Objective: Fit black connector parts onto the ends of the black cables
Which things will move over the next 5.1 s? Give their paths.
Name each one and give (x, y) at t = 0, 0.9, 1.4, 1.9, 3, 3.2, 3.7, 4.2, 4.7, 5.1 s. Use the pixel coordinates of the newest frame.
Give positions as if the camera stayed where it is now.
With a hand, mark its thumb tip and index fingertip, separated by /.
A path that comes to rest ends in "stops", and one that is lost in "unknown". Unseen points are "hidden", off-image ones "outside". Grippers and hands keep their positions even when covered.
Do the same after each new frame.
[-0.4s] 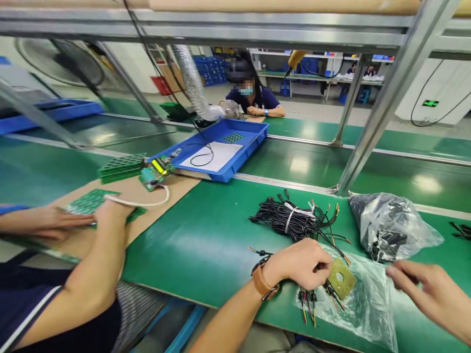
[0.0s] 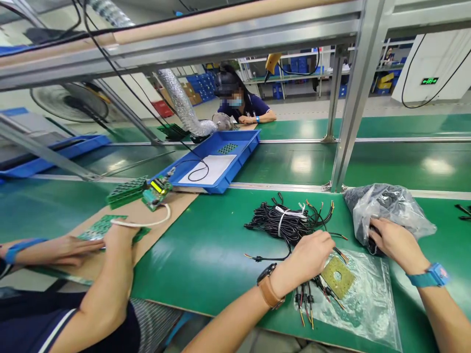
black cable with colored wire ends: hidden (332, 265) (333, 263) (330, 262) (330, 267) (331, 267) (332, 264) (337, 267) (327, 250) (327, 250)
small black connector part: hidden hidden (352, 256) (349, 253) (343, 247) (343, 247) (344, 240) (348, 234) (339, 249) (339, 250)
left hand: (329, 251)/(330, 255) (325, 261)/(322, 267) (328, 261)/(325, 267) (319, 256)/(323, 266) (330, 261)/(325, 265) (329, 260)/(326, 265) (328, 258)/(327, 263) (347, 273)/(345, 272) (332, 250)/(333, 255) (332, 251)/(332, 256)
right hand: (370, 229)/(370, 229) (377, 231)/(389, 244) (355, 261)/(368, 270) (350, 256)/(351, 258) (347, 249)/(347, 250) (344, 249)/(345, 249) (347, 243)/(339, 237) (350, 239)/(341, 233) (340, 251)/(337, 248) (339, 252)/(337, 250)

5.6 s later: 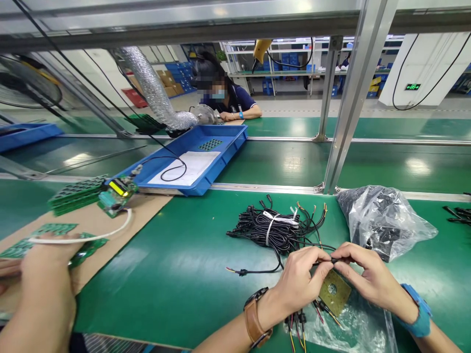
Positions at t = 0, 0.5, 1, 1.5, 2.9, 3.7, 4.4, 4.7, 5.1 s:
left hand: (329, 265)/(329, 267) (324, 260)/(325, 264) (322, 258)/(322, 264) (321, 259)/(321, 268) (321, 259)/(321, 268) (321, 261)/(320, 269) (314, 273)/(301, 286) (329, 258)/(334, 252) (326, 266)/(328, 268)
right hand: (337, 264)/(331, 262) (338, 263)/(334, 260) (336, 262)/(333, 262) (331, 265)/(325, 268) (331, 266)/(331, 267) (330, 267)/(328, 266) (371, 241)/(378, 254) (362, 242)/(367, 246) (367, 241)/(368, 242)

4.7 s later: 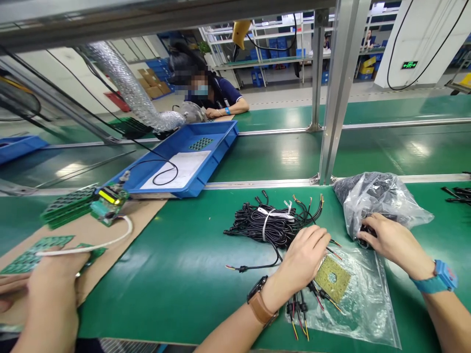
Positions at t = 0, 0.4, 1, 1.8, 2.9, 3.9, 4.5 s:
black cable with colored wire ends: (329, 250) (330, 258) (325, 266) (325, 263) (326, 261) (324, 256) (319, 251)
small black connector part: hidden hidden (343, 248) (337, 247) (336, 243) (334, 253) (337, 249)
left hand: (326, 249)/(331, 242) (324, 257)/(326, 258) (317, 261)/(317, 269) (324, 261)/(317, 266) (330, 264)/(332, 269) (327, 257)/(330, 264) (322, 256)/(324, 254)
right hand: (360, 230)/(365, 233) (365, 228)/(366, 230) (346, 249)/(341, 252) (340, 244)/(338, 252) (338, 246)/(331, 242) (336, 258)/(331, 256) (336, 253)/(337, 250)

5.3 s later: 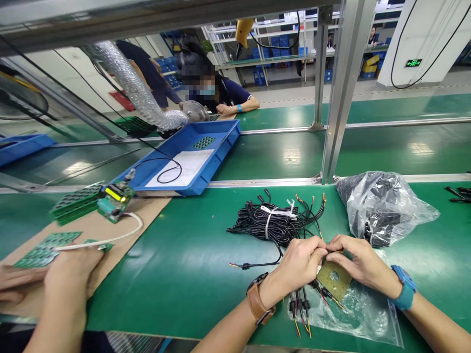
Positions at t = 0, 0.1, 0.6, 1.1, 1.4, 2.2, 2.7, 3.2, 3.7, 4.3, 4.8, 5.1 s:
left hand: (322, 250)/(324, 258) (323, 250)/(325, 254) (319, 251)/(320, 261) (321, 249)/(324, 256) (320, 249)/(322, 260) (322, 250)/(325, 254) (317, 249)/(319, 257) (322, 248)/(323, 253) (323, 256)/(324, 265) (324, 249)/(325, 251) (325, 261)/(324, 267) (322, 259)/(319, 268)
right hand: (329, 257)/(329, 257) (331, 256)/(329, 254) (328, 255)/(325, 259) (333, 253)/(331, 255) (330, 253)/(327, 257) (331, 254)/(327, 251) (326, 255)/(324, 257) (333, 254)/(328, 251) (337, 258)/(333, 247) (367, 225)/(367, 227) stops

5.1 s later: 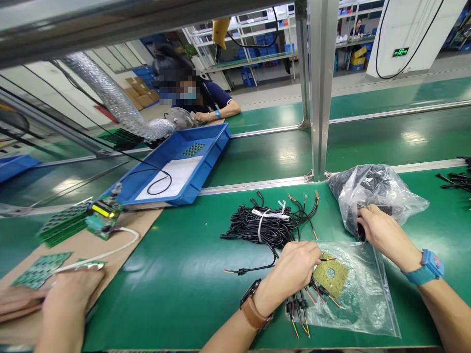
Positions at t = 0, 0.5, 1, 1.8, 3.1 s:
black cable with colored wire ends: (323, 260) (322, 259) (324, 259) (328, 268) (313, 249)
small black connector part: hidden (361, 211) (352, 219) (337, 233) (323, 247)
left hand: (317, 258)/(314, 267) (314, 256)/(315, 263) (320, 257)/(316, 261) (330, 263)/(332, 269) (320, 254)/(321, 253)
right hand: (361, 218)/(362, 225) (362, 209)/(365, 212) (348, 226)/(345, 226) (338, 236)/(334, 233) (325, 249)/(324, 251)

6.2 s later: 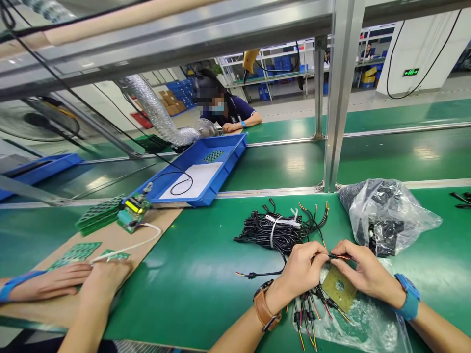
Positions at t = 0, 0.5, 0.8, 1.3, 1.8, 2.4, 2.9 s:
right hand: (334, 261)/(333, 261) (333, 266)/(331, 269) (336, 260)/(336, 261) (334, 264)/(334, 267) (332, 267)/(332, 271) (333, 265)/(333, 267) (331, 267)/(331, 270)

